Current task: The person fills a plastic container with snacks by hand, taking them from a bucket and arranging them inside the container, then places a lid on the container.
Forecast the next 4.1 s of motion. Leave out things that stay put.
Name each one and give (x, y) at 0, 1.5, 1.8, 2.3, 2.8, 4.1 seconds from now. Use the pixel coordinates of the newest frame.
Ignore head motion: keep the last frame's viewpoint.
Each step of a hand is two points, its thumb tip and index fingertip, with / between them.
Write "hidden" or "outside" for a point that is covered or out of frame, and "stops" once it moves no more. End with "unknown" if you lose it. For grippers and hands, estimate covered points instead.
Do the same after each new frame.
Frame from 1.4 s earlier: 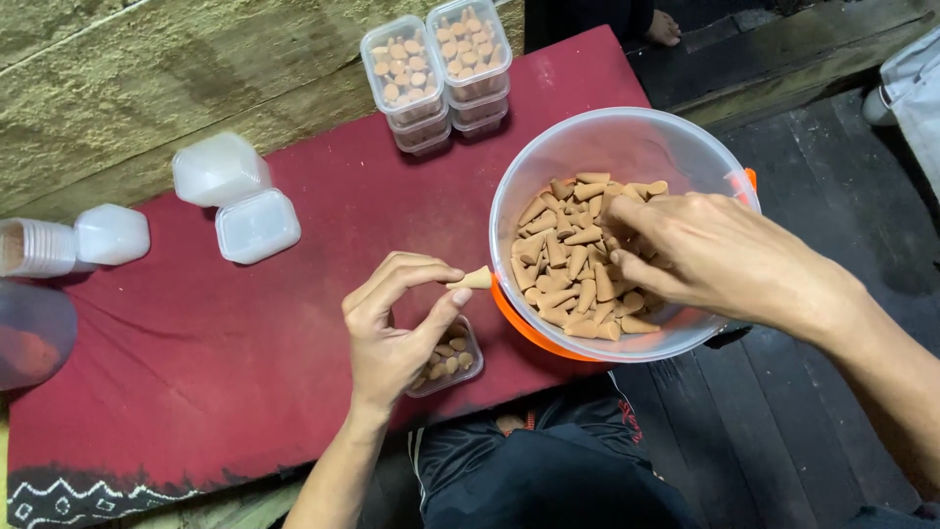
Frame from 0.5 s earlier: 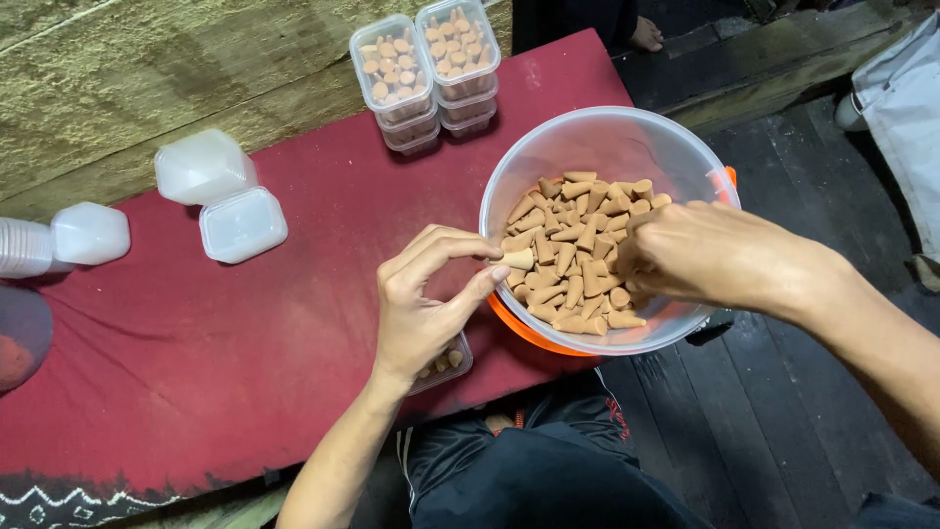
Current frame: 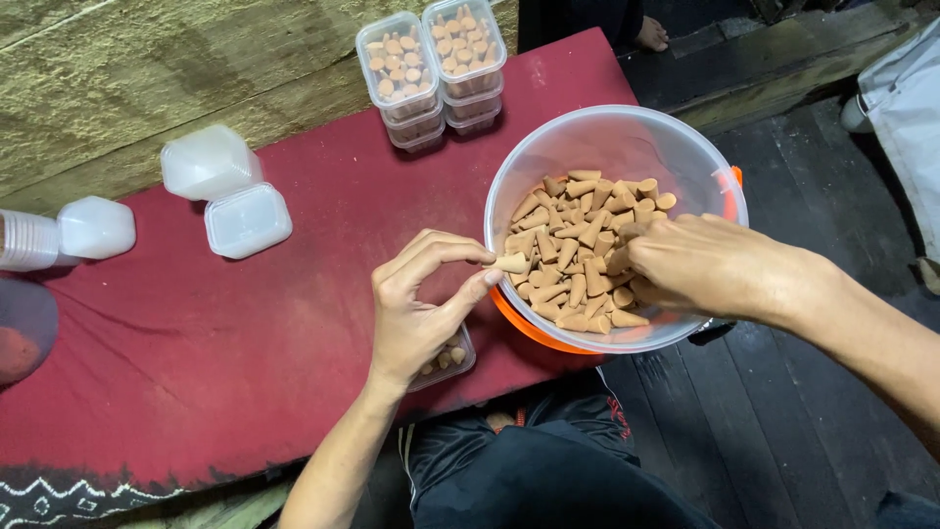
pale tan cone piece: (510, 263) (416, 353) (394, 350) (398, 349) (395, 346) (412, 332)
brown cone piece: hidden (463, 369) (460, 354) (476, 338) (481, 322) (479, 341)
left hand: (498, 279)/(490, 258) (415, 367)/(411, 342) (387, 350)/(390, 344) (400, 358)/(393, 358) (397, 356)/(399, 335) (414, 337)/(414, 338)
right hand: (642, 292)/(623, 273) (508, 393)/(480, 366) (479, 353)/(482, 351) (486, 318)/(487, 321) (481, 334)/(486, 316) (488, 355)/(487, 338)

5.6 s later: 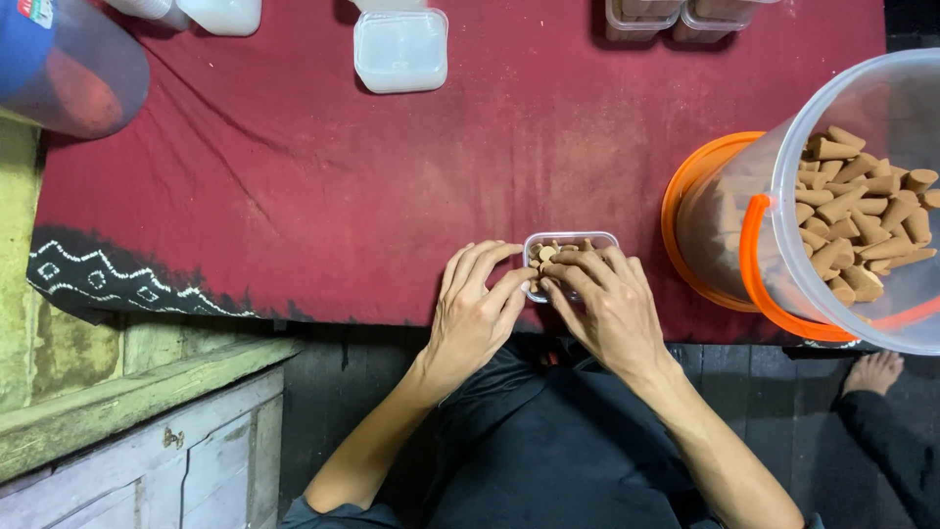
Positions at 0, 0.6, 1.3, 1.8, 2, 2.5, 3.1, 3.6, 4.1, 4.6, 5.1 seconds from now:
left hand: (525, 277)/(537, 270) (526, 280)/(532, 256) (651, 310)/(644, 305) (911, 295)/outside (924, 248)/outside (879, 202)/(868, 195) (869, 224)/(896, 197) (831, 195)/(861, 183) (825, 189)/(820, 192) (847, 204)/(882, 182) outside
right hand: (547, 279)/(548, 273) (557, 279)/(549, 267) (772, 409)/(796, 385) outside outside outside outside outside outside outside outside

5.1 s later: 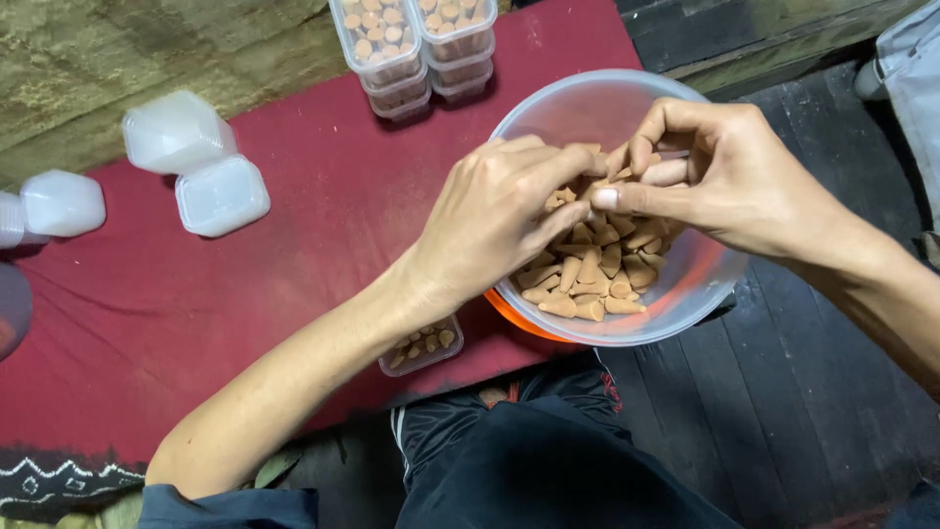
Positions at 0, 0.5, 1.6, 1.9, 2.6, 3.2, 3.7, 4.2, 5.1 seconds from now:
brown cone piece: hidden (494, 181) (478, 226) (473, 227) (396, 312) (379, 329) (373, 330) (369, 329) (388, 322)
brown cone piece: hidden hidden hidden hidden (539, 345) (428, 305) stops
left hand: (585, 204)/(591, 163) (497, 214)/(507, 158) (483, 252)/(486, 212) (478, 255)/(477, 204) (397, 332)/(384, 306) (379, 334)/(371, 326) (375, 333)/(370, 329) (373, 329)/(367, 328) (393, 329)/(397, 309)
right hand: (616, 205)/(633, 183) (600, 228)/(584, 213) (580, 251)/(572, 244) (596, 242)/(580, 226) (560, 375)/(545, 345) (414, 310)/(407, 305) (411, 307)/(406, 305) (410, 313)/(398, 307) (418, 328)/(417, 320)

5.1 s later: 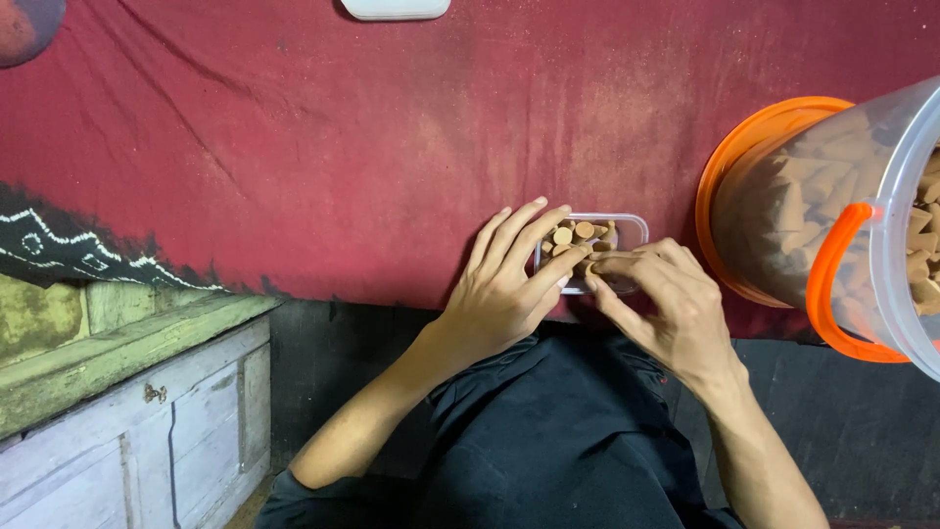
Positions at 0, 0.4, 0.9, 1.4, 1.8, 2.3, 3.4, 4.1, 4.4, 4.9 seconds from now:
left hand: (564, 263)/(585, 244) (563, 276)/(580, 257) (571, 285)/(571, 253) (575, 300)/(568, 257) (576, 297)/(569, 247) (577, 299)/(572, 247) (587, 303)/(579, 250) (587, 310)/(578, 260) (588, 312)/(580, 261) (586, 318)/(577, 263)
right hand: (594, 276)/(599, 266) (586, 271)/(594, 264) (599, 267)/(592, 258) (604, 272)/(592, 257) (599, 271)/(612, 259) (596, 281)/(606, 266) (600, 276)/(597, 259) (590, 255)/(603, 254) stops

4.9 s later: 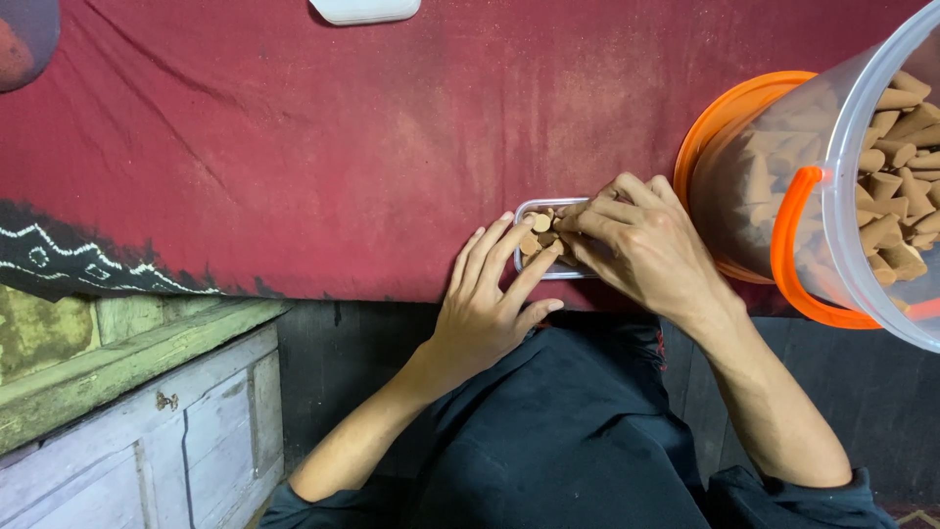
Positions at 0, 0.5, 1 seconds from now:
right hand: (569, 239)/(586, 237) (567, 245)/(563, 235) (562, 250)/(563, 235)

